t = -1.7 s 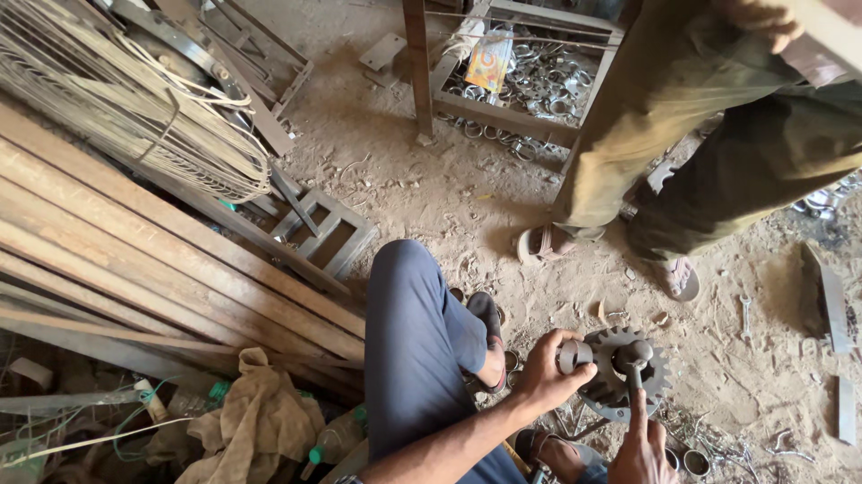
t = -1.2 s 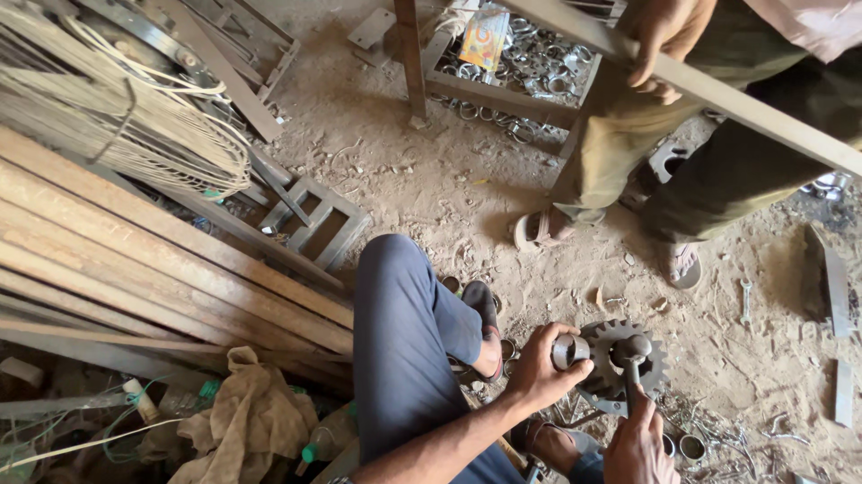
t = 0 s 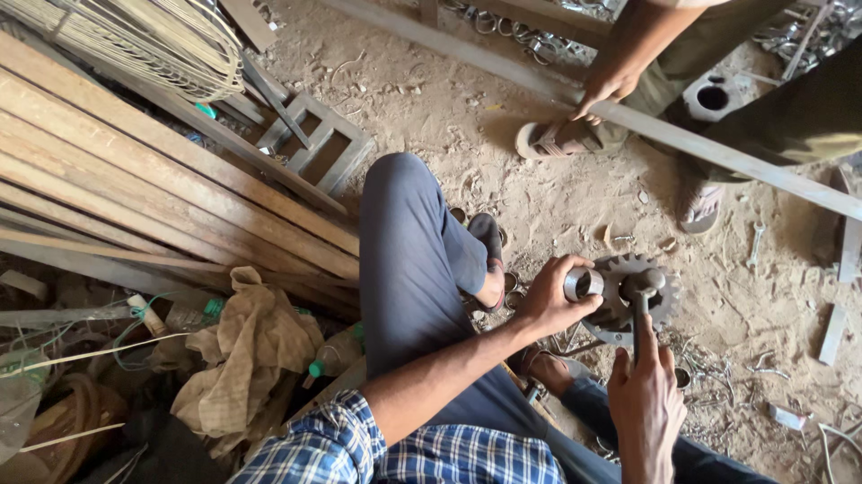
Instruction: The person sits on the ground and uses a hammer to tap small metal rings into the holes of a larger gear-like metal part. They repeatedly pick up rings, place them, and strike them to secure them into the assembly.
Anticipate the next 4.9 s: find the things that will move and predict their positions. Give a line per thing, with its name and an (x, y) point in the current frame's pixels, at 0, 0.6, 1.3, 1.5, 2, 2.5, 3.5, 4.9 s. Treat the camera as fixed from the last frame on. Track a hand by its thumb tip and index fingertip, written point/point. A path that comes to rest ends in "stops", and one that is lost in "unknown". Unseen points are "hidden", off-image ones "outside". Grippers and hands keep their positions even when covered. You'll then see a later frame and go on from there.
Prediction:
ball-peen hammer: (641, 320) (647, 321) (646, 319) (645, 318) (640, 317) (643, 316) (623, 324) (660, 344)
right hand: (621, 355)/(651, 308) (623, 356)/(659, 309) (624, 358)/(657, 312) (628, 357)/(658, 309) (624, 358)/(655, 316) (626, 353)/(649, 308) (611, 356)/(634, 318) (637, 356)/(673, 323)

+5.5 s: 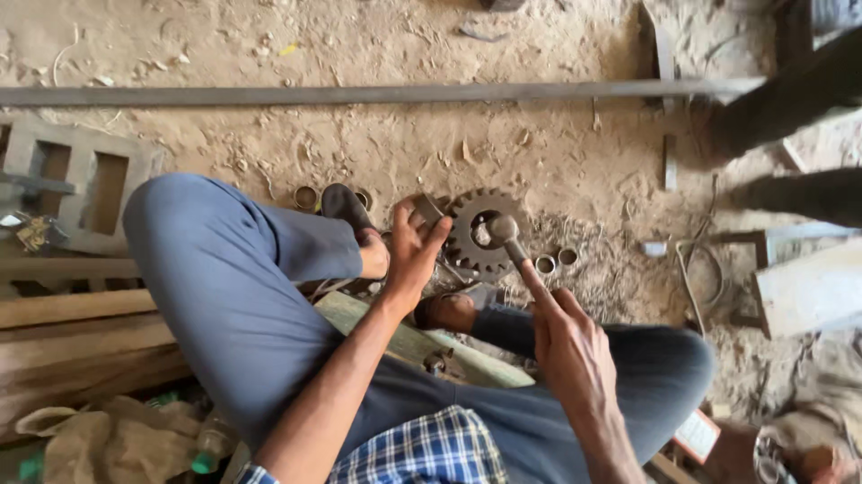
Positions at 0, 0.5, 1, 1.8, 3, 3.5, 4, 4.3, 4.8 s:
ball-peen hammer: (525, 269) (516, 286) (522, 291) (518, 265) (506, 268) (504, 265) (515, 268) (512, 271) (501, 262)
wide metal ring: (427, 211) (426, 207) (419, 215) (407, 202) (433, 218) (434, 209) (461, 221) (464, 233) (458, 227)
left hand: (445, 228)/(423, 199) (448, 225)/(424, 191) (440, 233)/(421, 200) (430, 214)/(405, 186) (452, 234)/(438, 198) (447, 226)/(432, 192) (471, 243)/(460, 197) (469, 254)/(471, 208) (465, 250)/(456, 203)
right hand: (542, 317)/(533, 264) (519, 330)/(524, 278) (518, 327)/(531, 277) (512, 301)/(543, 248) (498, 292)/(527, 250) (497, 305)/(516, 256) (508, 295)/(518, 255) (507, 298)/(519, 256) (498, 294)/(513, 248)

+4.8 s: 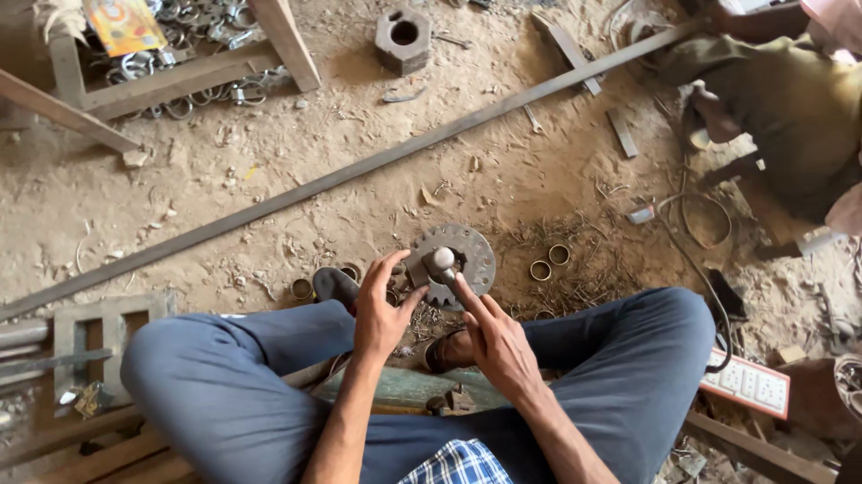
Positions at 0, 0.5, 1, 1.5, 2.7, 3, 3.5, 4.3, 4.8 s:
ball-peen hammer: (461, 288) (461, 292) (438, 290) (470, 288) (466, 288) (471, 290) (475, 287) (488, 286) (478, 284)
wide metal ring: (416, 269) (419, 258) (396, 269) (422, 272) (417, 266) (420, 266) (418, 266) (426, 270) (426, 266)
left hand: (431, 287)/(407, 249) (424, 279)/(405, 243) (413, 285)/(389, 255) (430, 289)/(405, 252) (433, 287)/(406, 248) (433, 285)/(408, 251) (430, 284)/(400, 250) (438, 287)/(411, 253) (442, 285)/(416, 249)
right hand: (470, 318)/(465, 271) (465, 334)/(458, 277) (449, 320)/(438, 275) (465, 320)/(457, 274) (477, 312)/(472, 270) (480, 318)/(475, 275) (480, 316)/(478, 270) (489, 312)/(484, 269) (481, 309)/(470, 258)

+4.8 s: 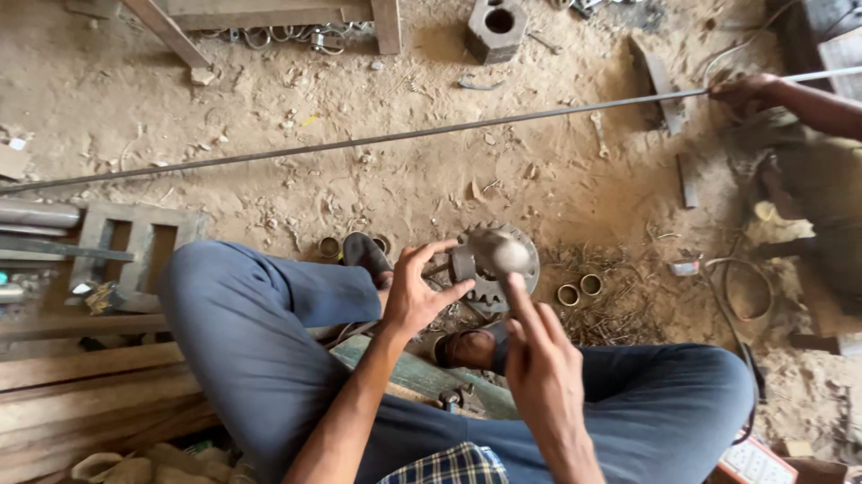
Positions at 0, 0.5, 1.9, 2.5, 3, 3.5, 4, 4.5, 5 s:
ball-peen hammer: (516, 296) (509, 294) (524, 296) (509, 299) (512, 302) (508, 312) stops
wide metal ring: (462, 263) (448, 243) (458, 245) (417, 238) (353, 240) (288, 242) stops
left hand: (471, 287)/(453, 244) (448, 264)/(424, 214) (455, 269)/(435, 226) (427, 244)/(396, 217) (419, 244)/(399, 216) (490, 299)/(472, 231) (490, 312)/(460, 221) (487, 286)/(479, 212) (499, 269)/(481, 216)
right hand: (512, 321)/(516, 267) (511, 331)/(509, 286) (516, 331)/(522, 285) (510, 342)/(507, 294) (506, 343)/(516, 289) (588, 302)/(587, 295) (584, 305)/(585, 296) (521, 336)/(523, 331) (530, 324)/(533, 319)

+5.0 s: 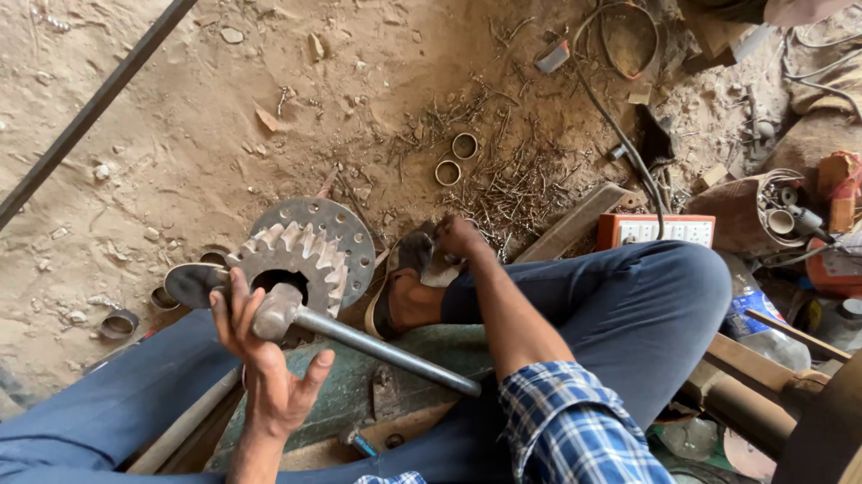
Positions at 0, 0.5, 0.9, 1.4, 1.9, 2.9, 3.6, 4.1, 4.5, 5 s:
ball-peen hammer: (358, 342) (358, 342) (358, 342) (358, 342) (358, 342) (358, 342) (358, 342) (358, 342) (358, 342) (413, 349)
small spiral metal shaving: hidden hidden hidden hidden (517, 185) (489, 369) (293, 443) (303, 447) (300, 409) (273, 366)
left hand: (330, 355)/(264, 294) (333, 343)/(266, 289) (337, 342)/(267, 291) (342, 343)/(269, 290) (344, 345)/(258, 291) outside/(280, 387) (306, 457)/(275, 441) (315, 450)/(292, 418) (308, 415)/(288, 403) (279, 373)/(269, 365)
right hand: (442, 235)/(443, 224) (497, 228)/(513, 219) (494, 240)/(509, 230) (489, 246)/(498, 243) (500, 191)/(502, 189) (520, 363)/(511, 324) (466, 353)/(461, 307) (349, 471)/(316, 426) (377, 391)/(366, 367) (391, 385)/(393, 331)

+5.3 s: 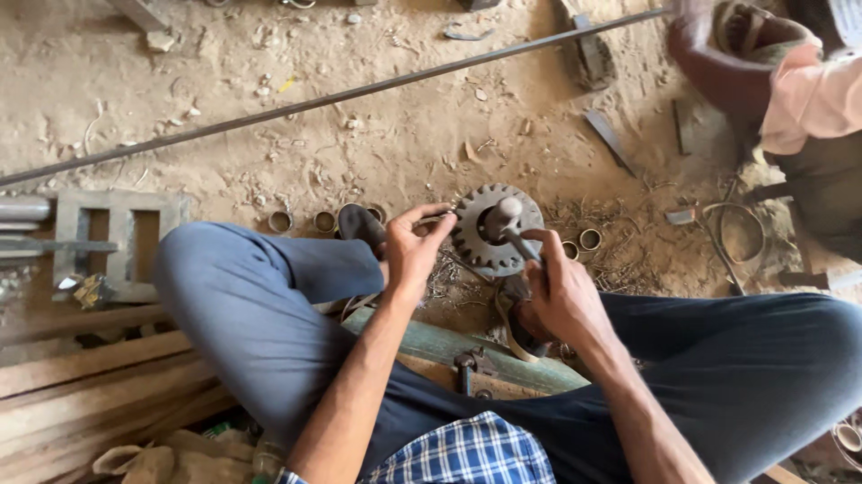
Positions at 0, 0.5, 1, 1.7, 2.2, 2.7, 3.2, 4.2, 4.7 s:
ball-peen hammer: (527, 251) (536, 237) (513, 236) (544, 231) (499, 229) (540, 228) (498, 227) (496, 232) (531, 231)
right hand: (530, 265)/(529, 235) (531, 247)/(530, 212) (509, 245)/(501, 209) (537, 238)/(540, 204) (499, 245)/(488, 205) (532, 233)/(538, 200) (495, 243)/(485, 202) (497, 250)/(485, 209) (524, 244)/(528, 202)

